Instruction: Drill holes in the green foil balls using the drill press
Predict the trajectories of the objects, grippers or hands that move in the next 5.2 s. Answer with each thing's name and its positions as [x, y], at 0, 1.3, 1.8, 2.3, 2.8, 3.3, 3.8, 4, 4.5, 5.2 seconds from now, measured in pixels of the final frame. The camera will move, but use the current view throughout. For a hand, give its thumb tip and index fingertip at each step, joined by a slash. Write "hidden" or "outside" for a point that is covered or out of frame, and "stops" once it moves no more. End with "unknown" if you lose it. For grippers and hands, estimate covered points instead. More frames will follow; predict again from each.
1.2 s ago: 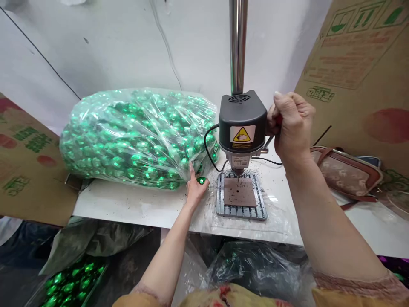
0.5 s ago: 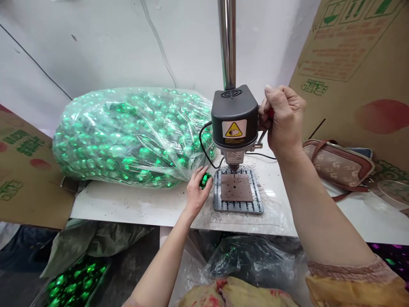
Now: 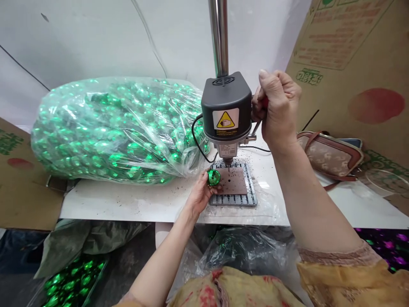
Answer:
green foil ball: [213, 177] [230, 177] [230, 176] [230, 176] [230, 176] [231, 176] [222, 219] [225, 236] hidden hidden
drill press lever with red knob: [259, 119] [259, 117] [257, 126] [257, 142] [256, 145] [256, 148] [255, 141] [253, 142] [252, 140] [253, 137]
left hand: [211, 172]/[212, 171] [237, 183]/[230, 169] [236, 181]/[229, 170] [236, 182]/[229, 170] [236, 182]/[229, 170] [236, 182]/[229, 170] [228, 224]/[223, 211] [223, 251]/[227, 240] [212, 196]/[214, 199] [197, 154]/[198, 151]
right hand: [261, 62]/[264, 97] [284, 55]/[264, 97] [264, 69]/[272, 118] [271, 134]/[275, 165] [263, 153]/[276, 171] [259, 167]/[274, 179] [271, 123]/[284, 149] [276, 129]/[283, 150] [275, 122]/[281, 155] [269, 125]/[272, 153]

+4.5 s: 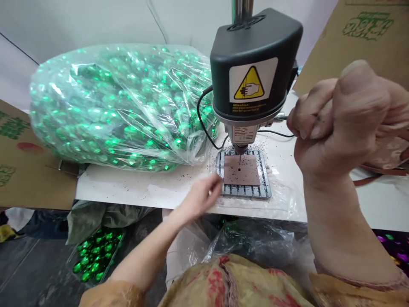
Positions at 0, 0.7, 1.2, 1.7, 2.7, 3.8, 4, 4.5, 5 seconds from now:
green foil ball: hidden hidden hidden [204, 150] [235, 159] [241, 165] [241, 165] [241, 165] [234, 186]
drill press lever with red knob: [289, 118] [295, 112] [297, 113] [294, 114] [301, 114] [293, 122] [292, 124] [288, 129] [298, 119]
left hand: [219, 187]/[222, 189] [203, 139]/[204, 136] [194, 147]/[200, 140] [203, 157]/[209, 148] [237, 165]/[230, 156] [247, 174]/[239, 157] [247, 174]/[239, 158] [247, 174]/[239, 158] [239, 198]/[231, 184]
right hand: [366, 74]/[333, 142] [350, 83]/[320, 139] [345, 79]/[317, 140] [347, 87]/[316, 142] [348, 83]/[322, 137] [320, 124]/[318, 157] [310, 133]/[314, 162] [286, 152]/[305, 170] [352, 63]/[323, 130]

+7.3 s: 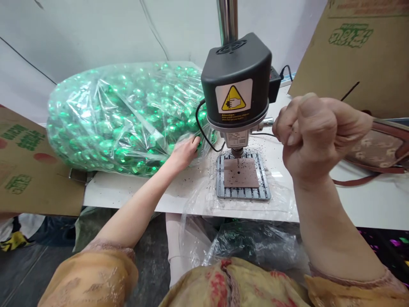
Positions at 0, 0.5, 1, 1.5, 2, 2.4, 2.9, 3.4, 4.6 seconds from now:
green foil ball: [197, 142] [201, 149] [223, 164] [225, 161] [235, 163] [236, 165] [240, 166] stops
drill press lever with red knob: [275, 123] [275, 122] [273, 123] [277, 122] [277, 122] [278, 122] [278, 118] [274, 122] [273, 134]
left hand: [191, 149]/[198, 141] [202, 157]/[207, 148] [220, 161]/[218, 158] [220, 158]/[222, 154] [238, 170]/[233, 155] [241, 173]/[236, 158] [246, 174]/[236, 160] stops
right hand: [306, 102]/[295, 146] [306, 103]/[293, 146] [308, 103]/[302, 149] [305, 106]/[298, 145] [305, 108]/[299, 147] [305, 110]/[299, 148] [308, 77]/[296, 128] [303, 92]/[303, 141] [276, 156]/[296, 171]

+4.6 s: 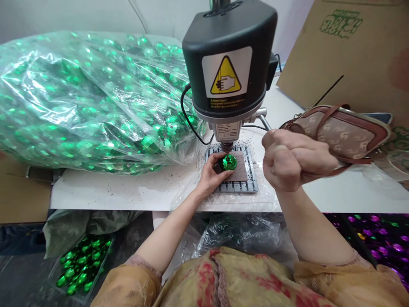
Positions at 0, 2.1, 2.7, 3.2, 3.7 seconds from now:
drill press lever with red knob: [267, 127] [282, 118] [269, 116] [270, 101] [281, 81]
clear plastic bag of green balls: [96, 103] [96, 103] [90, 113] [92, 113] [97, 114]
right hand: [271, 153]/[288, 167] [305, 70]/[306, 134] [309, 75]/[291, 136] outside/[299, 70] outside/[326, 22]

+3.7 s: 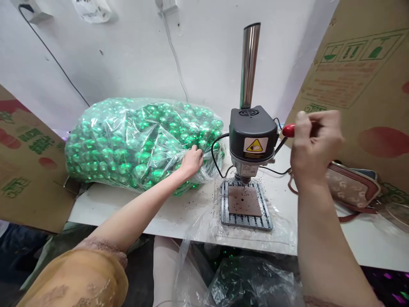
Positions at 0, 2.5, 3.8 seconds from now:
left hand: [202, 157]/[201, 157] [198, 178]/[205, 172] [196, 164]/[205, 154]
right hand: [307, 117]/[301, 127] [183, 187]/[189, 177] [190, 190]/[195, 181]

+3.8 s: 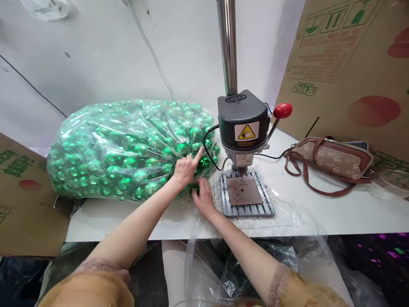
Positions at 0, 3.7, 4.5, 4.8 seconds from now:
green foil ball: hidden [236, 181] [245, 185] [245, 186]
green foil ball: [195, 188] [217, 180] stops
clear plastic bag of green balls: [133, 151] [163, 150] stops
left hand: [191, 162]/[198, 150] [241, 182]/[229, 178] [251, 191]/[243, 178] [252, 191]/[242, 178]
right hand: [187, 189]/[192, 179] [272, 80]/[276, 107] [267, 82]/[271, 105] [262, 85]/[280, 110]

